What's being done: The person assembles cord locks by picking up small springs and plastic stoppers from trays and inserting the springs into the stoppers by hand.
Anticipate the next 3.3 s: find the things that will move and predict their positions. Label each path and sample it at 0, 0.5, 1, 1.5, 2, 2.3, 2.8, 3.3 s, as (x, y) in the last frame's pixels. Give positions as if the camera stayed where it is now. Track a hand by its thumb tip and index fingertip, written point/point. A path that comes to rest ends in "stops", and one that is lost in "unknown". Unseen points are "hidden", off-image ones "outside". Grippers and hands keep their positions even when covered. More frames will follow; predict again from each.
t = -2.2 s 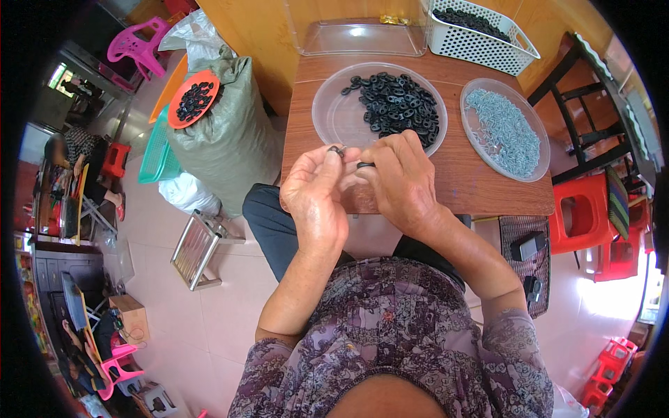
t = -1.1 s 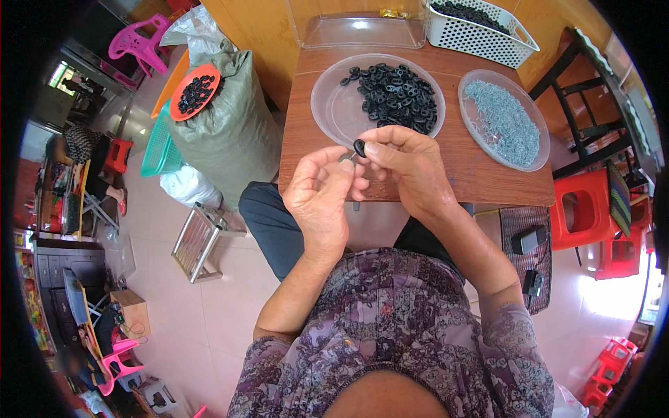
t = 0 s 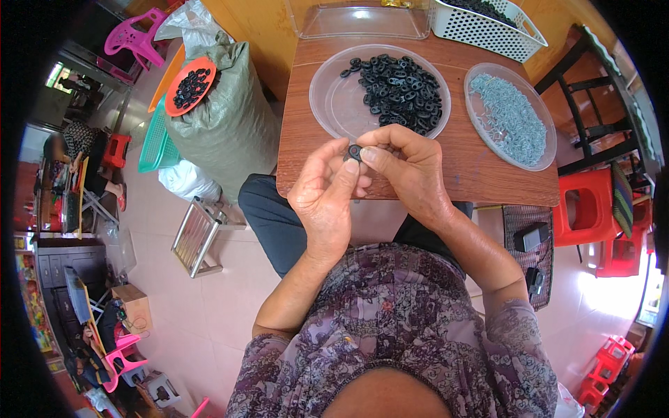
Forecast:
black plastic stopper piece: (350, 158) (356, 164) (353, 160) (355, 163) (352, 167) (353, 166) (356, 173) (359, 173)
black plastic stopper piece: (355, 152) (360, 156) (356, 153) (357, 154) (353, 159) (354, 159) (357, 167) (360, 169)
left hand: (354, 161)/(345, 140) (356, 165)/(355, 140) (355, 161)/(352, 138) (352, 163)/(351, 141) (345, 170)/(338, 144) (345, 174)/(336, 146) (351, 180)/(342, 158) (348, 179)/(343, 160)
right hand: (369, 153)/(362, 146) (373, 157)/(369, 152) (368, 174)/(366, 148) (369, 170)/(364, 144) (364, 176)/(365, 150) (365, 175)/(368, 151) (364, 179)/(364, 159) (367, 188)/(372, 171)

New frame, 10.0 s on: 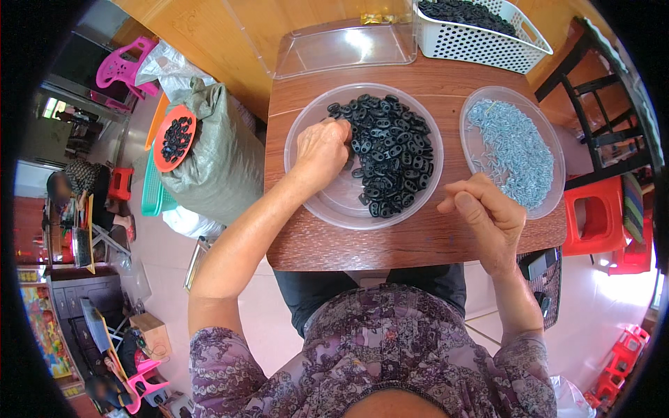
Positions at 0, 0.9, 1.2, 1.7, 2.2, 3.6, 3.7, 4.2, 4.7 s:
left hand: (347, 146)/(344, 138) (334, 151)/(335, 142) (334, 151)/(335, 143) (336, 152)/(339, 139) (348, 160)/(349, 126) (335, 187)/(329, 177) (334, 167)/(331, 156) (360, 165)/(362, 158) (359, 155)/(356, 152)
right hand: (460, 198)/(452, 187) (446, 205)/(438, 197) (443, 208)/(434, 200) (436, 207)/(427, 201) (360, 162)/(361, 151) (420, 170)/(422, 168) (418, 171)/(421, 168) (425, 174)/(426, 171) (412, 176)/(411, 175)

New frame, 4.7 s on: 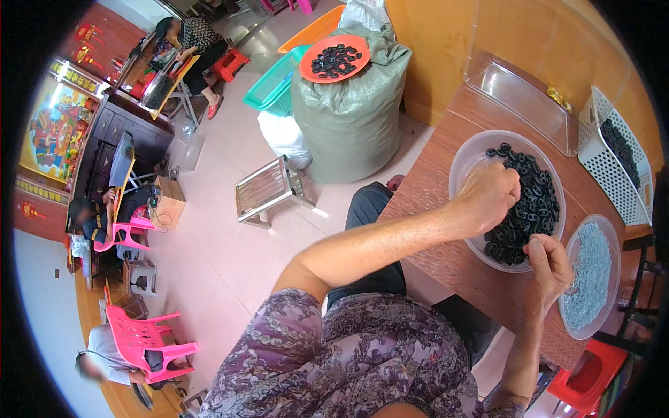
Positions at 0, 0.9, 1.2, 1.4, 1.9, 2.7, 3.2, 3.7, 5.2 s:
black plastic stopper piece: hidden (502, 219) (500, 222) (497, 220) (499, 224) (498, 225) (497, 227) (497, 226) (468, 205)
small metal spring: hidden (505, 226) (505, 226) (503, 226) (503, 226) (502, 227) (502, 228) (502, 228) (474, 209)
left hand: (507, 199)/(507, 195) (500, 214)/(501, 215) (500, 221)/(504, 215) (497, 220)/(502, 214) (497, 222)/(501, 217) (497, 224)/(501, 216) (496, 225)/(500, 220) (496, 225)/(499, 218) (466, 204)/(468, 199)
right hand: (534, 245)/(533, 243) (512, 237)/(513, 232) (508, 236)/(510, 228) (509, 236)/(510, 229) (506, 235)/(509, 228) (505, 237)/(507, 231) (504, 238)/(506, 229) (505, 238)/(506, 229) (519, 209)/(522, 206)

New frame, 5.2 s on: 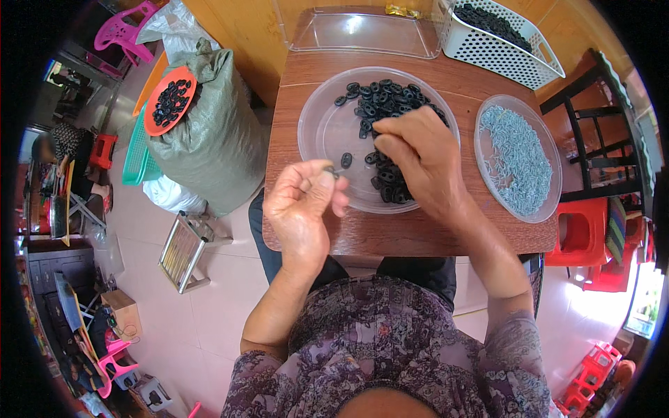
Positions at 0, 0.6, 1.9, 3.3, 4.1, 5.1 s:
black plastic stopper piece: (330, 171) (318, 171) (339, 165) (353, 180) (360, 177) (363, 179)
black plastic stopper piece: (346, 160) hidden (371, 169) stops
left hand: (326, 171)/(328, 164) (313, 171)/(315, 164) (336, 167)/(337, 159) (352, 182)/(351, 169) (358, 182)/(356, 162) (364, 184)/(361, 159)
right hand: (387, 143)/(390, 137) (352, 157)/(348, 151) (378, 171)/(372, 156) (377, 170)/(369, 162) (380, 176)/(375, 164) (381, 173)/(376, 171)

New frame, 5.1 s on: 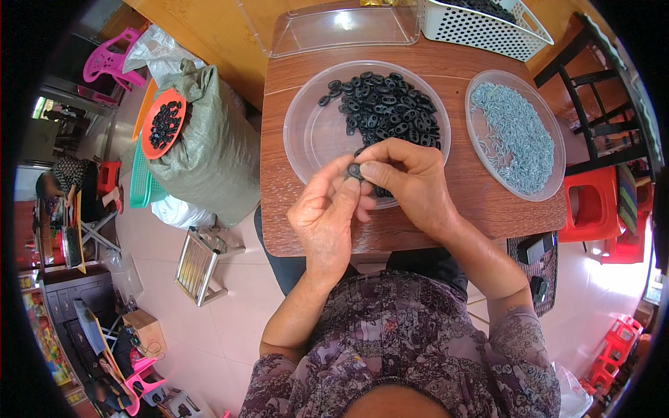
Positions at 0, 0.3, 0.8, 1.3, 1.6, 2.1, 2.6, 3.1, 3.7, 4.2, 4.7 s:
black plastic stopper piece: (352, 177) (352, 176) (356, 177) (357, 180) (355, 184) (356, 185) (354, 185) (354, 190) (349, 193) (454, 47) hidden
black plastic stopper piece: (355, 170) (354, 168) (357, 168) (358, 172) (356, 177) (356, 178) (354, 180) (354, 184) (349, 190) (455, 45) hidden
left hand: (353, 181)/(348, 156) (352, 177)/(348, 153) (345, 178)/(346, 154) (351, 182)/(346, 156) (351, 187)/(340, 161) (349, 191)/(344, 164) (348, 193)/(339, 171) (344, 199)/(335, 177) (337, 200)/(332, 187) (327, 143)/(345, 116) (319, 151)/(350, 137)
right hand: (369, 169)/(364, 167) (368, 184)/(364, 166) (367, 191)/(364, 160) (365, 193)/(365, 164) (363, 196)/(364, 167) (364, 196)/(366, 168) (362, 195)/(363, 169) (358, 202)/(360, 174) (354, 201)/(357, 178) (467, 57)/(464, 45) outside

